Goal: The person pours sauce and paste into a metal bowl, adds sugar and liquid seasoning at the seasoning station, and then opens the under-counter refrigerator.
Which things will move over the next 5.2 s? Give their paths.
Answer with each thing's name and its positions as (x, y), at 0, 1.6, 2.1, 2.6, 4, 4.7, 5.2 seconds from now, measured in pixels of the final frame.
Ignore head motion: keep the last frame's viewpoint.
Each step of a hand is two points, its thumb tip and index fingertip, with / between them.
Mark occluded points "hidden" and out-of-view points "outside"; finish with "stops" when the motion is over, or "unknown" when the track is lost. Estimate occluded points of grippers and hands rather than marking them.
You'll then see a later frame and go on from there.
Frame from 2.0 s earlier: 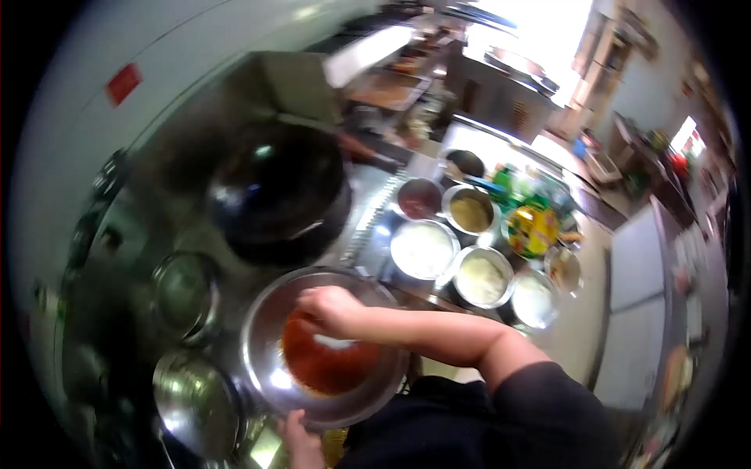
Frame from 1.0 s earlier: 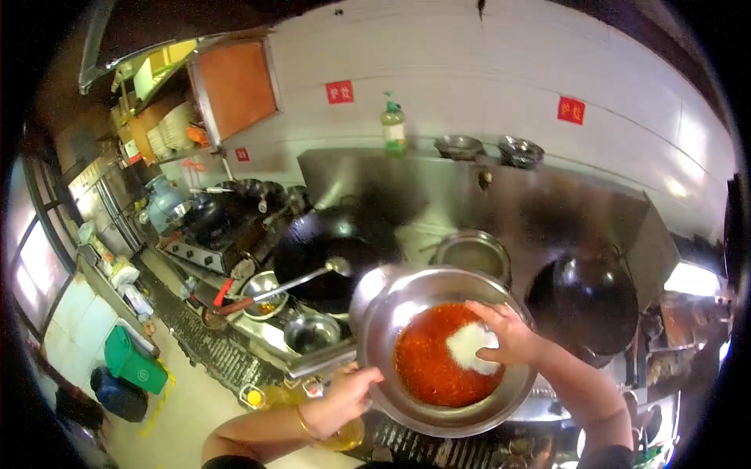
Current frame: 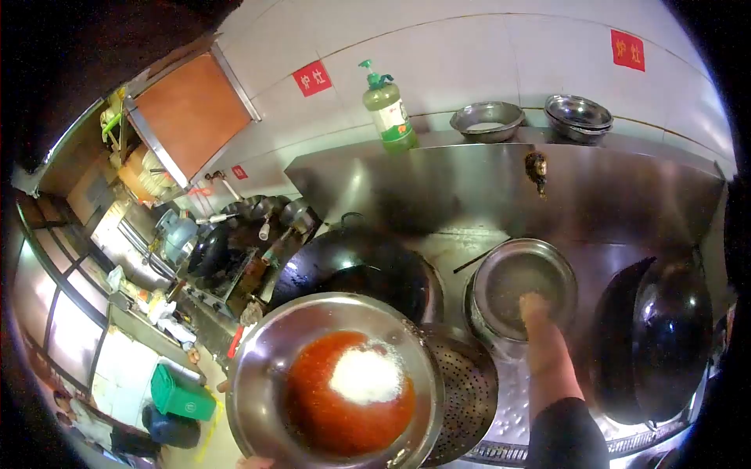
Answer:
metal bowl of red sauce: (337, 385) hidden hidden hidden outside stops

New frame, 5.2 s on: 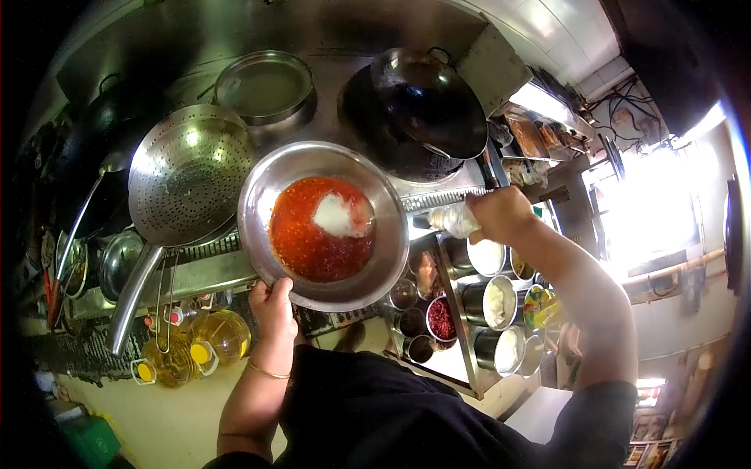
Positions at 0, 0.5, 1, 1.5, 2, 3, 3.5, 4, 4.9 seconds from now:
metal bowl of red sauce: (323, 226) (327, 226) (337, 228) (395, 238) (396, 251) (403, 258) (401, 258) (405, 255) (398, 260)
clear seasoning bottle with green label: (472, 218) (474, 227) (559, 261) (587, 271) (583, 261) (586, 266) (587, 269) (556, 272) (555, 266)
left hand: (287, 278)/(284, 285) (286, 280)/(282, 275) (290, 277)/(283, 273) (371, 301)/(366, 298) (380, 309)/(371, 306) (385, 323)/(379, 322) (383, 320)/(377, 317) (390, 316)/(383, 315) (381, 332)/(369, 320)
right hand: (476, 241)/(482, 204) (473, 251)/(481, 213) (570, 250)/(559, 246) (589, 269)/(591, 265) (585, 259)/(587, 255) (592, 264)/(594, 263) (588, 268)/(596, 269) (568, 271)/(566, 269) (564, 254)/(564, 254)

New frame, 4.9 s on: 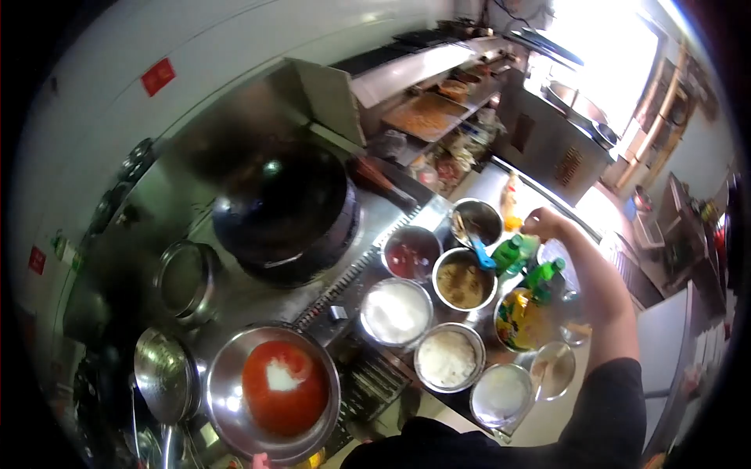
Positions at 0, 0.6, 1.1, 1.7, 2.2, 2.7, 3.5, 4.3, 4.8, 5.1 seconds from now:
metal bowl of red sauce: (273, 395) (279, 394) (293, 408) outside outside (637, 457) (672, 422) (672, 427) hidden hidden
left hand: (269, 456)/(262, 448) (254, 455)/(249, 447) (239, 452)/(238, 441) outside outside (632, 460)/(633, 459) (679, 409)/(679, 407) (684, 403)/(680, 402) (688, 399)/(684, 399) (688, 401)/(686, 401)
right hand: (521, 230)/(527, 224) (537, 234)/(543, 209) (353, 463)/(354, 445) outside outside outside (660, 445)/(656, 444) (666, 430)/(660, 434) (592, 446)/(583, 449) (594, 452)/(585, 455)

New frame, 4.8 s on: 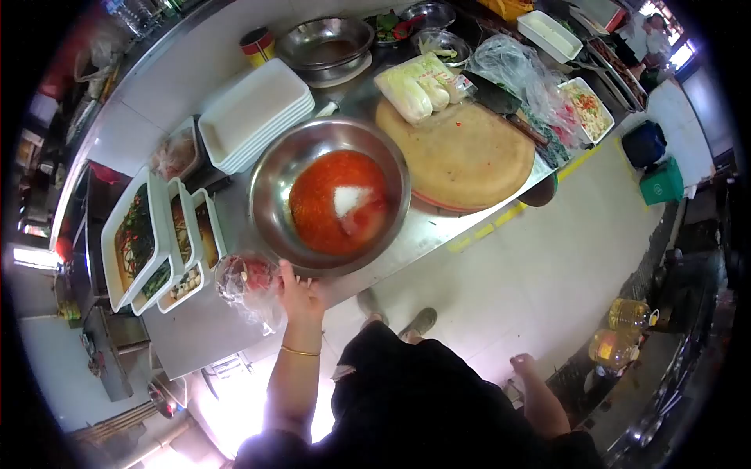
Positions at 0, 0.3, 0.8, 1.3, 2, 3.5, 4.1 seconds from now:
left hand: (285, 262)/(285, 258) (305, 280)/(297, 272) (314, 277)/(301, 266) (417, 262)/(422, 257) (424, 262)/(433, 261) (378, 267)/(384, 262) (373, 288)/(381, 284)
right hand: (508, 359)/(514, 358) (519, 357)/(523, 355) (521, 334)/(525, 327) (442, 237)/(450, 209) (440, 234)/(436, 203) (438, 239)/(432, 229) (499, 143)/(498, 140)

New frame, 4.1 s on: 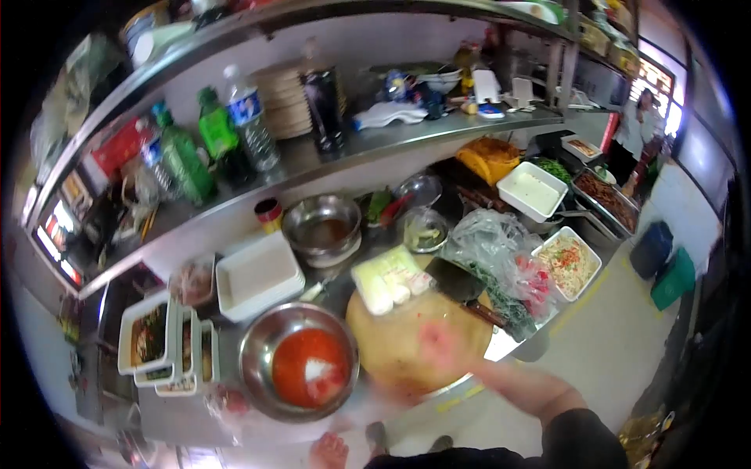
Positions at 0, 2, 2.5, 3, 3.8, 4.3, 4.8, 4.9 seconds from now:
refrigerator door with label: hidden hidden hidden hidden (385, 439) (491, 431) (517, 411) (510, 408)

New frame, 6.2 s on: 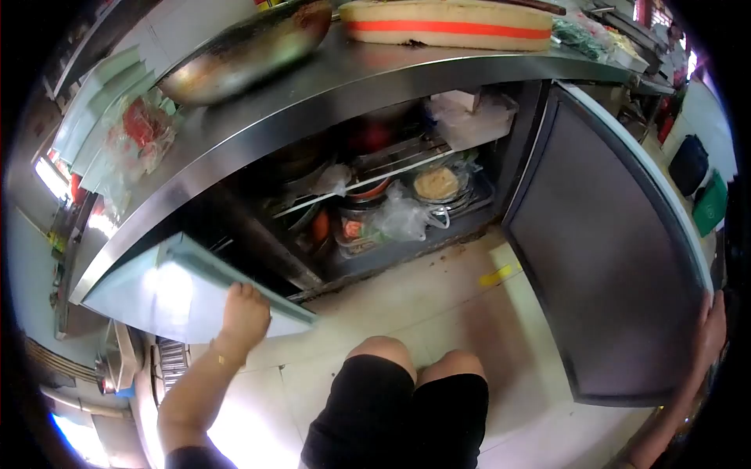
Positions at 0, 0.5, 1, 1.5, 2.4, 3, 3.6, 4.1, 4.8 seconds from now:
refrigerator door with label: (610, 246) (592, 249) (603, 245) (604, 244) (606, 247) (605, 243) (605, 244) (606, 251) (606, 251)
plain refrigerator door: (188, 293) (177, 356) (189, 289) (182, 273) (174, 273) (174, 273) (174, 273) (200, 274) (200, 275)
left hand: (266, 319)/(258, 307) (264, 411)/(264, 404) (267, 312)/(264, 298) (292, 281)/(296, 267) (282, 147)/(274, 136) (301, 166)/(295, 162) (318, 205)/(302, 170) (275, 283)/(274, 283) (280, 296)/(276, 287)

